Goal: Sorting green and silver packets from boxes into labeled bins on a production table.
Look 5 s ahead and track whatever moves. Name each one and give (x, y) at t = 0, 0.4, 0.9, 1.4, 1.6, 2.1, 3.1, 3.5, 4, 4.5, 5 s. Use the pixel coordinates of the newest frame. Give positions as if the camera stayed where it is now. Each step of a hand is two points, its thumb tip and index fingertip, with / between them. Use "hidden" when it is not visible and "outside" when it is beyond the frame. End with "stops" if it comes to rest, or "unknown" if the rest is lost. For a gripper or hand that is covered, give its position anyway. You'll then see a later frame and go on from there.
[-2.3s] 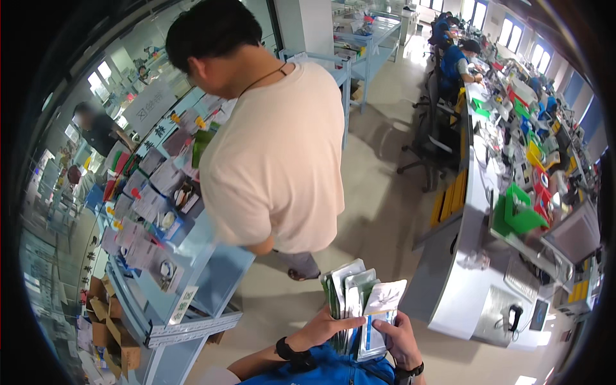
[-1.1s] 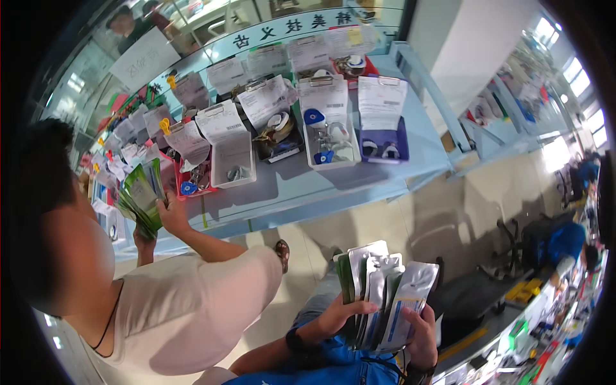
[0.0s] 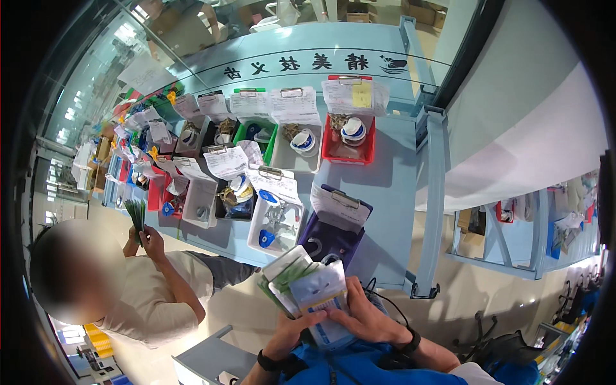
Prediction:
stack of green and silver packets: (310, 294) (290, 284) (297, 288) (301, 286) (302, 292) (309, 291) (295, 271) (240, 258) (194, 232) (181, 220) (178, 224)
left hand: (322, 317)/(321, 292) (281, 293)/(292, 280) (291, 293)/(298, 281) (295, 299)/(300, 281) (296, 296)/(303, 286) (302, 295)/(310, 284) (301, 283)/(304, 267) (239, 284)/(259, 251) (188, 251)/(211, 231) (171, 240)/(190, 234) (168, 244)/(181, 243)
right hand: (337, 307)/(337, 282) (387, 126)/(378, 127) (378, 95)/(371, 88) (369, 103)/(363, 97) (378, 98)/(373, 94) (380, 90)/(371, 82) (338, 257)/(339, 226) (250, 268)/(254, 236) (196, 232)/(209, 213) (190, 216)/(203, 197) (188, 222)/(202, 203)

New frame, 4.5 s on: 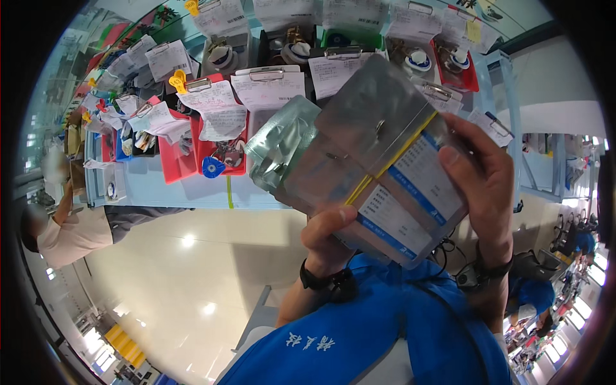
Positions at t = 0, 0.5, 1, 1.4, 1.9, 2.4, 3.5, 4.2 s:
stack of green and silver packets: (366, 166) (370, 173) (361, 209) (360, 209) (350, 203) (342, 211) (348, 219) (321, 228)
left hand: (337, 211)/(372, 188) (319, 223)/(354, 210) (358, 222)/(369, 197) (358, 244)/(366, 198) (320, 243)/(338, 193) (336, 250)/(346, 192) (342, 252)/(354, 205) (316, 232)/(333, 220)
right hand: (449, 151)/(444, 119) (458, 164)/(452, 128) (398, 217)/(412, 197) (400, 208)/(412, 191) (416, 179)/(405, 190) (397, 221)/(405, 190) (401, 238)/(393, 198) (345, 226)/(340, 208)

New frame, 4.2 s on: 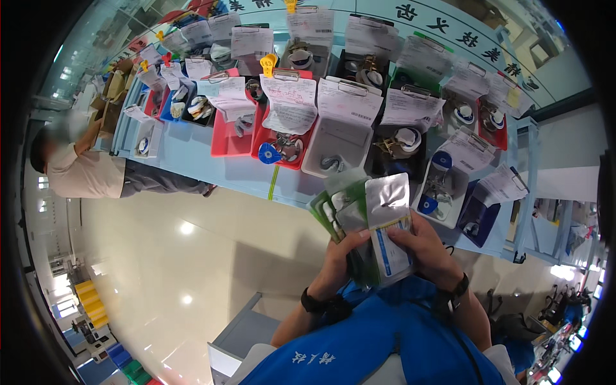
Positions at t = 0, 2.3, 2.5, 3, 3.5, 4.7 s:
stack of green and silver packets: (371, 229) (354, 224) (336, 215) (323, 190) (296, 177) (281, 163)
right hand: (396, 230)/(390, 217) (368, 213)/(346, 209) (355, 204)/(336, 191) (346, 175)/(337, 171) (306, 170)/(319, 157) (292, 153)/(304, 149)

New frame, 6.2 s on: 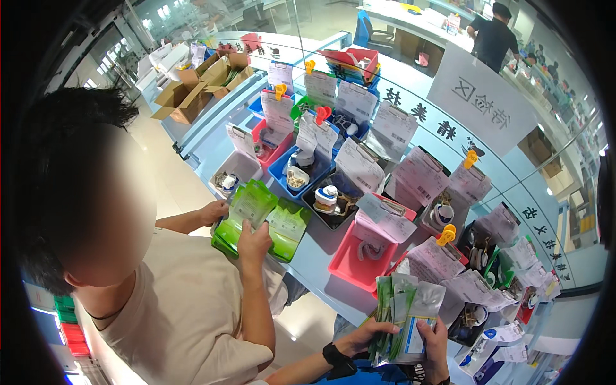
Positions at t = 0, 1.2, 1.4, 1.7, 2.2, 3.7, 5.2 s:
stack of green and silver packets: (406, 318) (400, 318) (402, 319) (403, 317) (403, 314) (412, 331) (442, 360)
left hand: (398, 330)/(410, 317) (394, 325)/(405, 318) (397, 326)/(406, 318) (397, 324)/(408, 317) (394, 321)/(407, 317) (391, 341)/(403, 346) (414, 374)/(428, 369)
right hand: (425, 322)/(425, 314) (425, 318)/(424, 307) (426, 319)/(424, 309) (427, 316)/(425, 307) (425, 316)/(423, 305) (478, 333)/(467, 325) (465, 370)/(460, 357)

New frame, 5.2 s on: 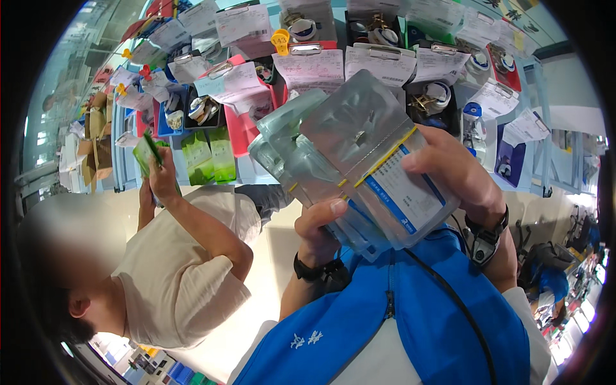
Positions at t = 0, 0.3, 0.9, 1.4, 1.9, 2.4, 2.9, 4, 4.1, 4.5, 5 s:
stack of green and silver packets: (358, 166) (354, 164) (318, 181) (371, 189) (377, 197) (456, 188) (498, 178) (501, 163) (504, 164) (510, 166) (507, 176)
left hand: (330, 203)/(362, 188) (325, 200)/(355, 178) (328, 223)/(345, 137) (370, 216)/(367, 182) (373, 220)/(372, 196) (445, 207)/(442, 196) (501, 194)/(488, 178) (539, 183)/(515, 145) (544, 186)/(520, 143) (546, 194)/(526, 145) (505, 206)/(494, 188)
right hand: (407, 163)/(390, 148) (417, 151)/(399, 132) (463, 123)/(436, 124) (414, 180)/(399, 168) (410, 198)/(402, 195) (488, 188)/(472, 180) (519, 177)/(503, 171) (541, 156)/(526, 149) (541, 156)/(525, 149) (545, 154)/(523, 148) (530, 177)/(512, 171)

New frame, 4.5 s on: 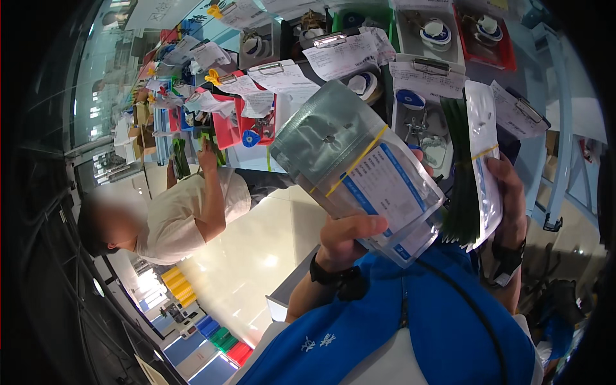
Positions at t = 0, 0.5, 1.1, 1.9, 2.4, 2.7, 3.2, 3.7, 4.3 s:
stack of green and silver packets: (364, 173) (402, 186) (414, 194) (354, 174) (324, 172) (265, 160) (236, 160) (304, 181) (310, 186)
left hand: (380, 225)/(401, 145) (385, 224)/(388, 198) (407, 222)/(406, 189) (333, 192)/(348, 181) (303, 187)/(319, 170) (213, 180)/(263, 136) (184, 184)/(224, 123) (268, 178)/(304, 170) (293, 193)/(312, 193)
right hand: (495, 160)/(471, 148) (440, 193)/(428, 179) (444, 197)/(433, 181) (387, 186)/(387, 166) (337, 183)/(346, 167) (378, 166)/(370, 158) (346, 163)/(344, 168) (345, 187)/(357, 165) (316, 189)/(331, 172)

